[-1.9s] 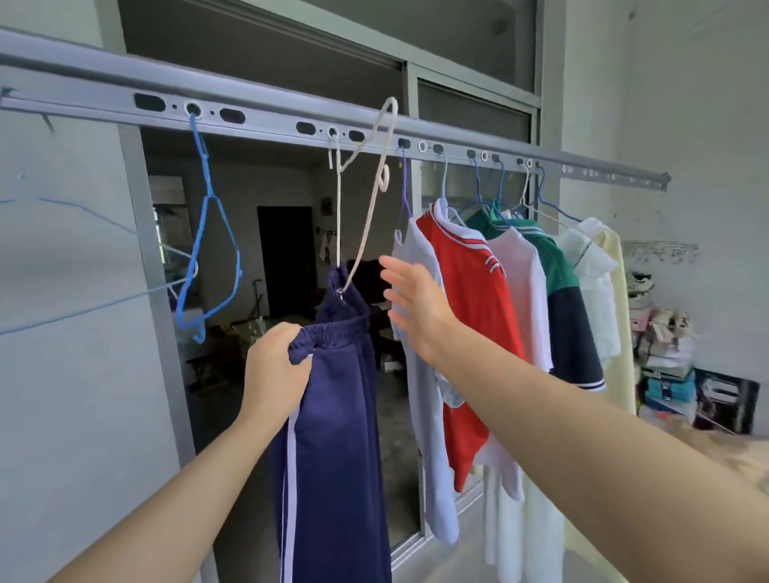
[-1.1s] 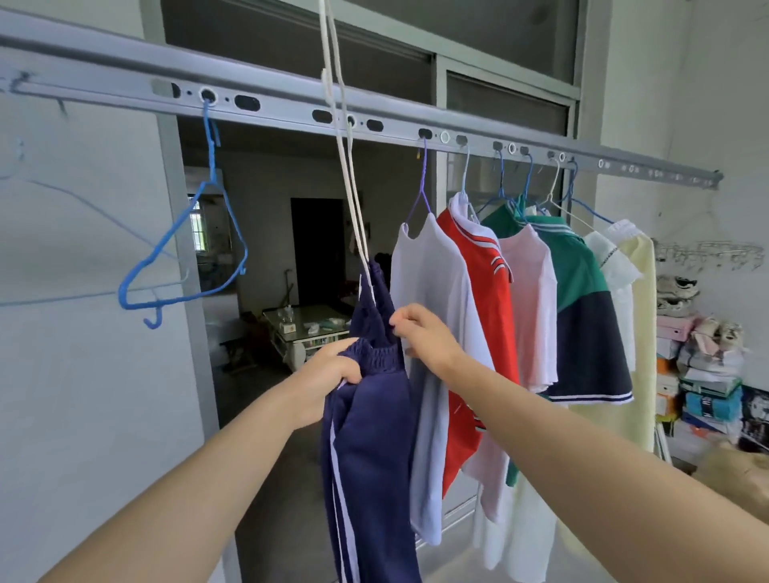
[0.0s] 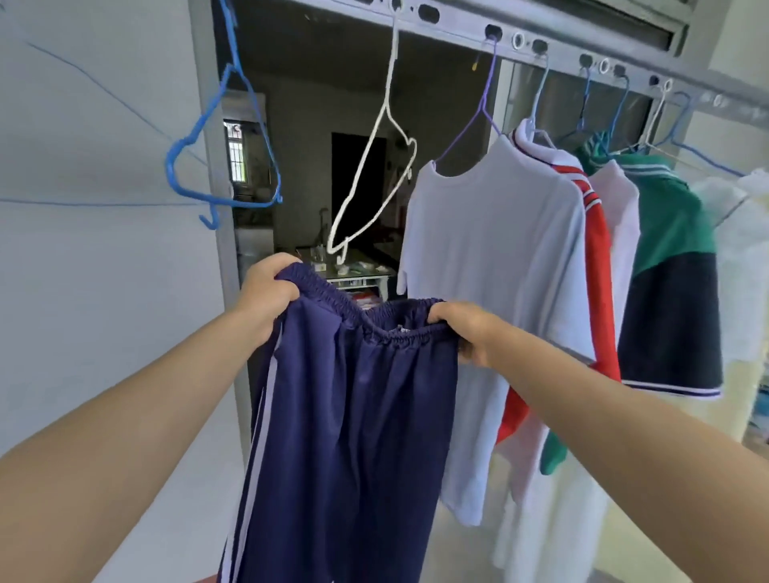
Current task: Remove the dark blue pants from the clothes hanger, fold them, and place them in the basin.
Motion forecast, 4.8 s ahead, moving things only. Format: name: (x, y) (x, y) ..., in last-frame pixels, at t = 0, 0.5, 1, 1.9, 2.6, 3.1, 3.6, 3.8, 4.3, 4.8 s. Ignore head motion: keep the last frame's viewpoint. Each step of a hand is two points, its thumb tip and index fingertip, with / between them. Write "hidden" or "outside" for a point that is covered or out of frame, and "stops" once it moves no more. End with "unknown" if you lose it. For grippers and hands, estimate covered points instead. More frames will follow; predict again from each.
dark blue pants: (348, 451) (408, 508) (523, 580) outside outside outside outside outside outside outside
left hand: (287, 296)/(309, 271) (327, 372)/(331, 367) (416, 407)/(438, 412) (768, 400)/(758, 399) outside outside outside outside outside outside
right hand: (431, 324)/(428, 322) (490, 377)/(485, 386) (658, 502)/(650, 478) outside outside outside outside outside outside outside

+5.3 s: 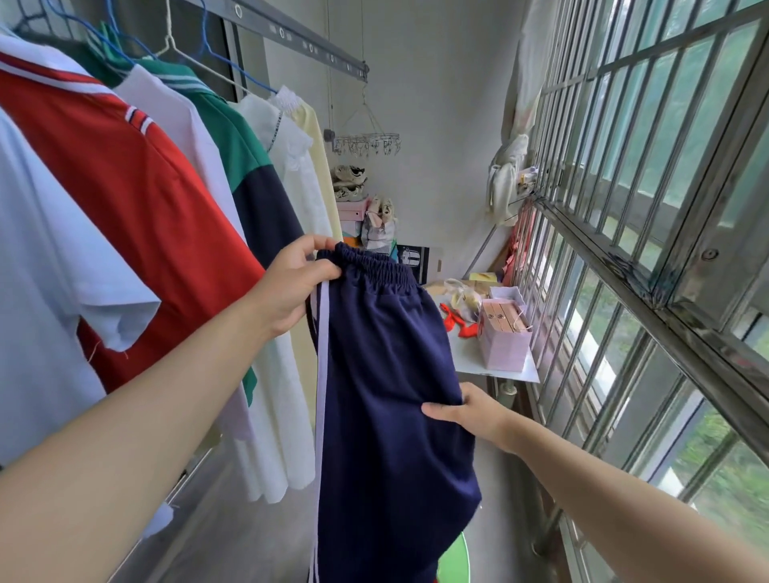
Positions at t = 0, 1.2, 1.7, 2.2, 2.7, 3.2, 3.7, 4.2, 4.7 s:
dark blue pants: (390, 427) (423, 483) (414, 496) (413, 485) (427, 412) (407, 421) (402, 436) (426, 432) (417, 417)
left hand: (337, 274)/(345, 252) (383, 406)/(381, 381) (353, 413)/(361, 400) (367, 373)/(361, 378) (371, 272)/(374, 267) (371, 336)/(376, 332) (361, 326)/(370, 330) (374, 355)/(397, 375) (377, 395)/(378, 393)
right hand: (418, 408)/(418, 403) (472, 382)/(470, 363) (448, 437)/(446, 426) (474, 382)/(459, 396) (447, 357)/(452, 331) (441, 387)/(443, 394) (431, 381)/(427, 384) (446, 373)/(433, 388) (437, 386)/(429, 399)

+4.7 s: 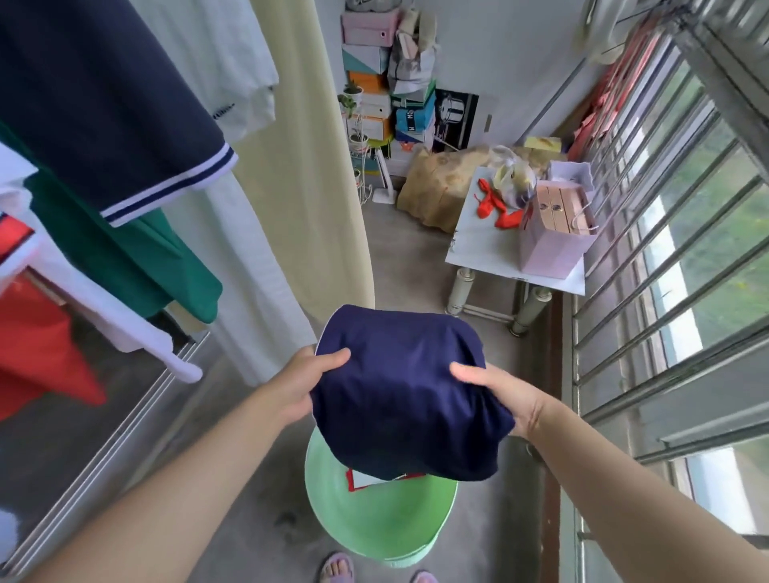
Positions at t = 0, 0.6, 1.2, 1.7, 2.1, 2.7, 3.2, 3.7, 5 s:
dark blue pants: (406, 394) (386, 422) (382, 414) (358, 424) (367, 434) (363, 391) (387, 389) (382, 381) (373, 386)
left hand: (352, 353)/(356, 347) (336, 399)/(353, 344) (322, 383)/(335, 372) (319, 385)/(327, 376) (306, 407)/(324, 377) (312, 311)/(332, 320) (327, 361)/(346, 349) (327, 338)/(342, 330) (326, 377)/(331, 339)
right hand: (441, 365)/(431, 364) (416, 369)/(418, 371) (434, 366)/(458, 349) (392, 407)/(387, 360) (393, 398)/(395, 375) (415, 343)/(403, 337) (463, 309)/(450, 331) (451, 358)/(445, 351) (465, 382)/(422, 346)

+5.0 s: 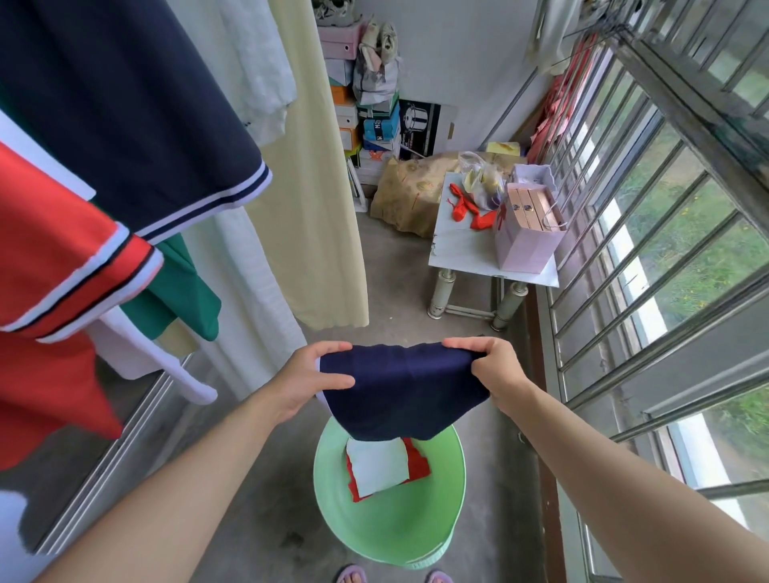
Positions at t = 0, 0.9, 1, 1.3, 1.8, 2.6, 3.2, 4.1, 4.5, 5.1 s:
dark blue pants: (400, 388) (395, 411) (396, 407) (390, 411) (388, 413) (385, 400) (393, 404) (404, 419) (389, 418) (383, 432)
left hand: (355, 385)/(353, 347) (337, 396)/(354, 364) (336, 399)/(350, 366) (325, 394)/(341, 375) (332, 360)/(332, 354) (341, 330)/(351, 327) (329, 311)/(342, 310) (333, 394)/(356, 368) (317, 406)/(344, 379) (343, 387)/(349, 391)
right hand: (487, 375)/(442, 345) (465, 380)/(448, 348) (464, 377)/(445, 355) (455, 378)/(443, 369) (458, 357)/(452, 363) (437, 399)/(437, 387) (437, 393)/(434, 386) (444, 375)/(439, 367) (438, 414)/(453, 324) (446, 411)/(439, 398)

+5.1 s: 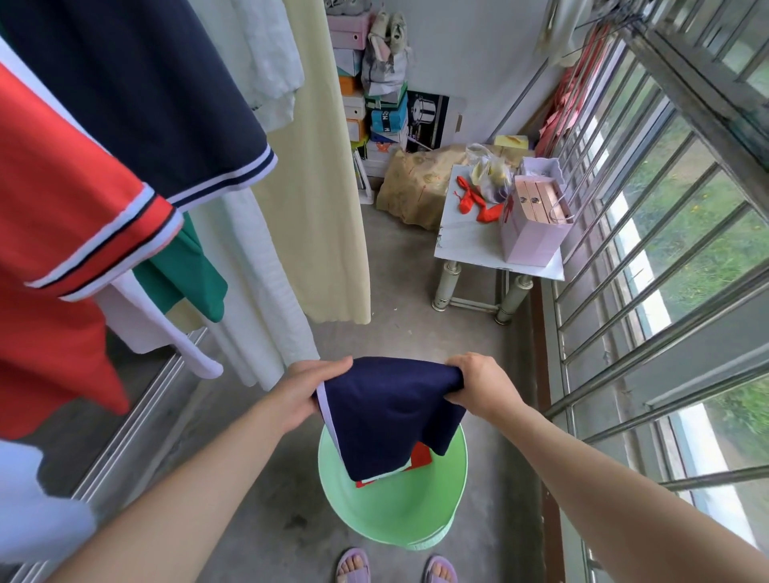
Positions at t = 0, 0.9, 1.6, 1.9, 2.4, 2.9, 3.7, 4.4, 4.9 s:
dark blue pants: (389, 411) (414, 428) (434, 449) (413, 456) (402, 468) (389, 431) (385, 446) (383, 444) (383, 452)
left hand: (352, 367)/(357, 371) (348, 413)/(369, 385) (389, 444)/(396, 432) (360, 452)/(371, 447) (363, 463)/(370, 452) (369, 444)/(377, 437) (364, 469)/(355, 444) (362, 457)/(363, 443) (362, 426)/(368, 428)
right hand: (451, 393)/(445, 381) (448, 407)/(451, 390) (476, 424)/(463, 408) (454, 416)/(441, 408) (441, 450)/(429, 439) (423, 446)/(420, 430) (412, 450)/(424, 431) (413, 452)/(409, 430) (393, 436)/(386, 432)

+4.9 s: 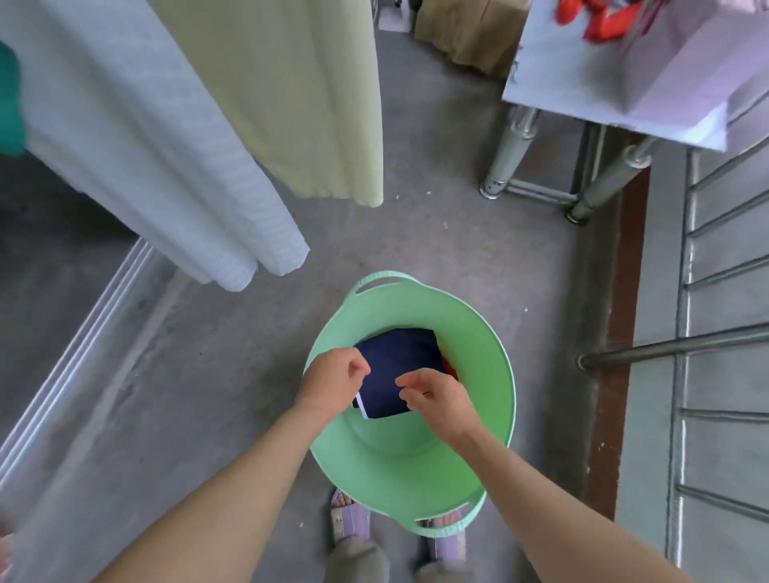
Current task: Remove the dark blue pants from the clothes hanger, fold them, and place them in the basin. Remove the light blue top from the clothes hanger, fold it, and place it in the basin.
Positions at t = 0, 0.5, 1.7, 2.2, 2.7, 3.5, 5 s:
left hand: (356, 369)/(366, 374) (158, 451)/(199, 447) unknown
right hand: (406, 393)/(394, 384) (311, 442)/(281, 444) unknown

